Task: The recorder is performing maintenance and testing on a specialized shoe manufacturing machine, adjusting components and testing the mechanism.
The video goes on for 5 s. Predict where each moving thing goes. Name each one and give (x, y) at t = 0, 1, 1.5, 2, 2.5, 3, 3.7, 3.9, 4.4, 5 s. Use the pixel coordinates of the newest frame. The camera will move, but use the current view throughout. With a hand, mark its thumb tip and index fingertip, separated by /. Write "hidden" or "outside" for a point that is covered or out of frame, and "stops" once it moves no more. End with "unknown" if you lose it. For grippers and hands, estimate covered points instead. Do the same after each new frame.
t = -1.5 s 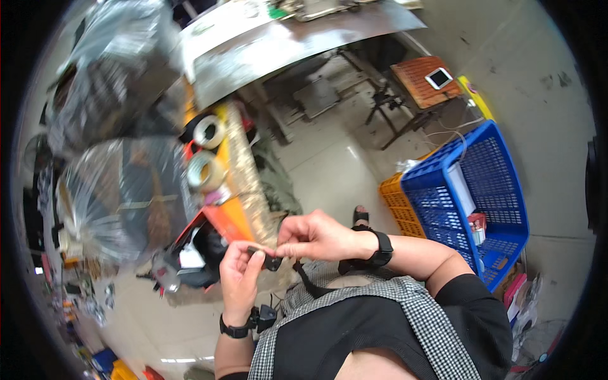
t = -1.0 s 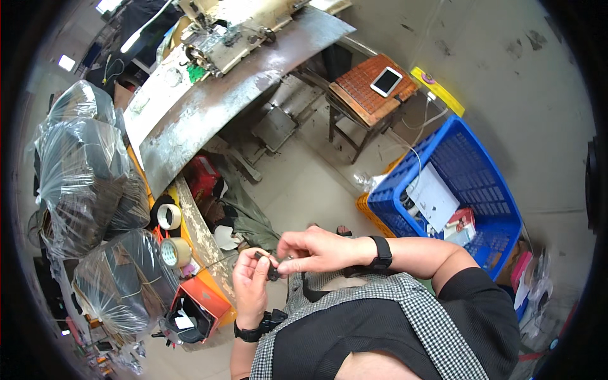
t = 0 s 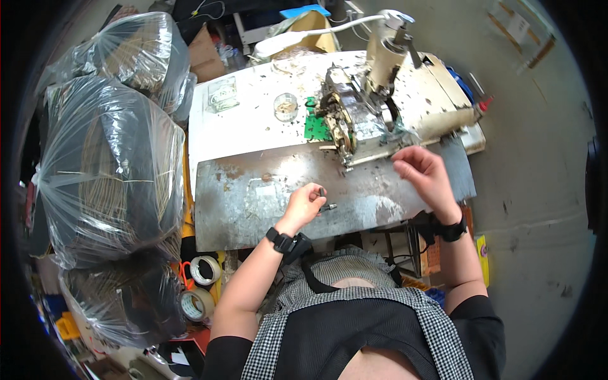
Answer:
metal presser foot with roller: (326, 205) (325, 187) stops
small round clear container: (286, 106) (283, 111) (303, 87) (313, 76) stops
left hand: (324, 199)/(324, 195) (289, 127)/(274, 101) (301, 98)/(294, 76) (304, 78)/(296, 62) (357, 107)/(363, 103) (344, 106)/(356, 100) (361, 116)/(355, 97) (370, 114)/(363, 98) (369, 109)/(364, 98) (367, 108)/(363, 99)
right hand: (397, 167)/(395, 161) (382, 85)/(369, 74) (377, 85)/(365, 77) (348, 80)/(362, 80) (348, 81)/(339, 77) (376, 80)/(370, 74) (458, 32)/(447, 40) (385, 97)/(396, 92) (385, 93)/(381, 109) (380, 89)/(379, 103)

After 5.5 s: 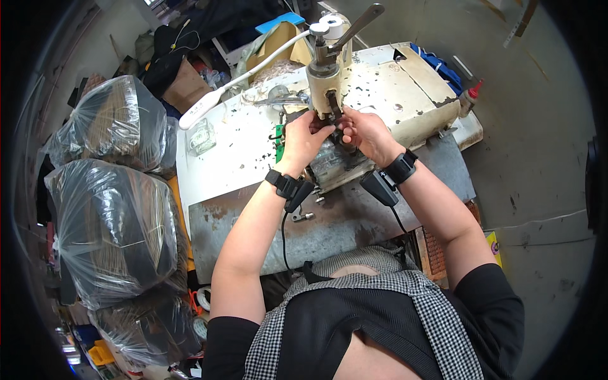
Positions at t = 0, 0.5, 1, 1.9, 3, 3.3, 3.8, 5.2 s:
dark curved metal presser foot: (323, 124) (322, 124) (291, 147) (287, 188) (283, 218) (281, 222) (261, 240) (230, 253)
left hand: (329, 130)/(323, 121) (330, 130)/(323, 119) (280, 142)/(296, 139) (276, 184)/(291, 188) (290, 224)/(297, 213) (285, 231)/(292, 221) (265, 247)/(274, 254) (234, 259)/(245, 270)
right hand: (345, 106)/(340, 120) (344, 108)/(337, 116) (328, 147)/(323, 141) (293, 189)/(289, 174) (303, 210)/(300, 200) (303, 216)/(303, 210) (284, 235)/(279, 224) (276, 272)/(269, 268)

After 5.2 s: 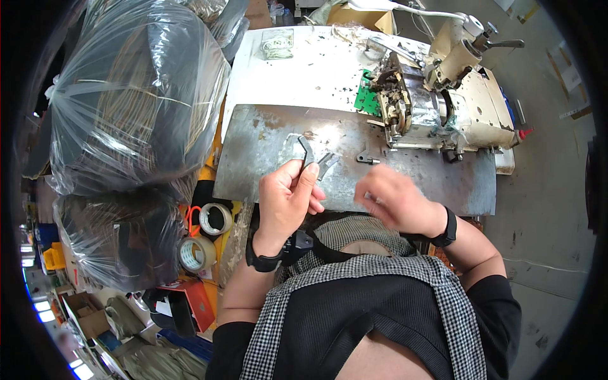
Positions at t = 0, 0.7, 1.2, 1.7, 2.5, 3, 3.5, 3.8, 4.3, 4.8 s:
dark curved metal presser foot: (313, 159) (330, 171) (326, 172) (334, 186) (339, 195) (310, 188) (304, 204) (298, 219) (316, 226) (308, 274)
left hand: (318, 167)/(319, 187) (330, 182)/(332, 187) (329, 183)/(327, 195) (335, 196)/(331, 208) (330, 196)/(333, 209) (293, 185)/(310, 197) (286, 207)/(311, 210) (281, 225)/(305, 225) (295, 236)/(322, 233) (295, 282)/(315, 273)
right hand: (362, 199)/(362, 190) (351, 182)/(354, 172) (350, 182)/(349, 169) (357, 192)/(356, 184) (357, 221)/(357, 216) (325, 190)/(331, 187) (342, 185)/(338, 175) (355, 197)/(343, 193) (330, 197)/(322, 196) (348, 264)/(336, 270)

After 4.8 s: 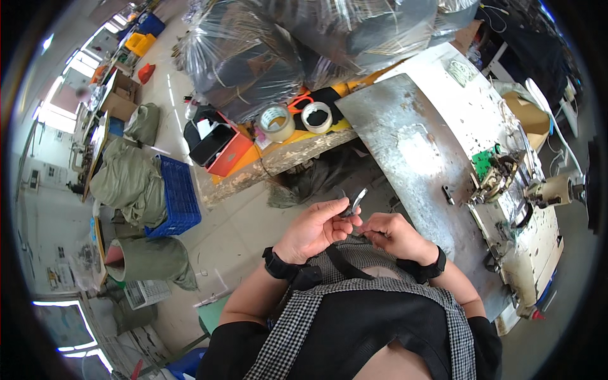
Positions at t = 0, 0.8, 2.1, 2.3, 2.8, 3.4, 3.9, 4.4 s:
metal presser foot with roller: (447, 195) (447, 195) (447, 195) (447, 195) (450, 197) (463, 207) (471, 210) (490, 211)
dark curved metal presser foot: (352, 204) (234, 174) hidden hidden hidden hidden hidden hidden
left hand: (339, 199)/(355, 210) (242, 177)/(253, 165) (282, 172)/(293, 172) (348, 184)/(354, 183) (448, 181)/(444, 182) (461, 196)/(454, 194) (466, 203)/(463, 201) (488, 206)/(488, 210)
right hand: (373, 236)/(363, 230) (240, 177)/(238, 169) (350, 170)/(355, 170) (443, 204)/(454, 199) (446, 207)/(453, 202) (447, 222)/(455, 214) (456, 211)/(469, 211) (479, 215)/(492, 208)

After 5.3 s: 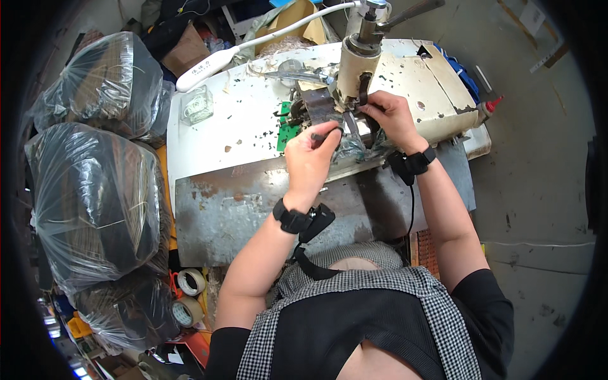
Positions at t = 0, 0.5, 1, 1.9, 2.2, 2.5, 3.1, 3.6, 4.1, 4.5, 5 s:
metal presser foot with roller: (351, 118) (350, 117) (349, 117) (338, 119) (339, 120) (343, 121) (343, 116) (344, 111) stops
dark curved metal presser foot: (321, 139) (329, 112) (329, 116) (328, 125) (327, 126) (329, 125) (331, 125) (276, 203) (239, 257) (238, 255) (240, 248)
round silver adjustment knob: (377, 3) (377, 3) (377, 3) (377, 3) (377, 3) (377, 3) (377, 3) outside outside outside outside
left hand: (337, 133)/(336, 126) (339, 105)/(331, 100) (357, 122)/(348, 103) (341, 111)/(330, 106) (342, 112)/(333, 109) (343, 112)/(334, 108) (337, 122)/(334, 108) (258, 198)/(255, 190) (243, 251)/(241, 247) (241, 244)/(239, 240) (240, 237)/(238, 233)
right hand: (361, 109)/(365, 104) (358, 114)/(361, 104) (358, 113)/(357, 91) (350, 95)/(347, 100) (350, 94)/(348, 102) (353, 92)/(348, 99) (350, 108)/(362, 112) (412, 56)/(413, 48) (414, 4)/(414, 27) outside outside

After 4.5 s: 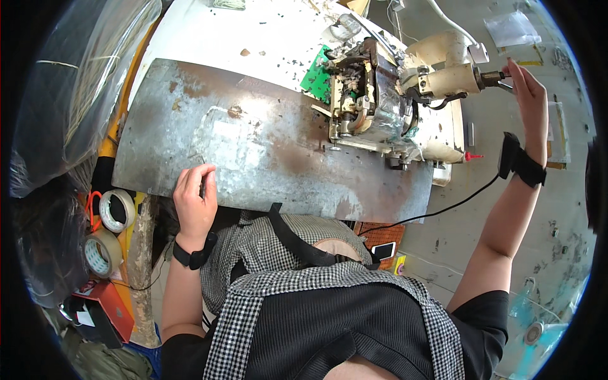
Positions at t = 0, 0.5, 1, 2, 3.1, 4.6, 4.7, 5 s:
round silver adjustment knob: (509, 70) (509, 73) (510, 73) (508, 72) (521, 79) (529, 80) stops
right hand: (509, 65)/(507, 73) (507, 70)/(502, 67) (508, 68)/(505, 68) (510, 72)/(504, 65) (441, 66)/(420, 71) (540, 75)/(531, 80) (540, 75)/(531, 77) (542, 74)/(534, 71)

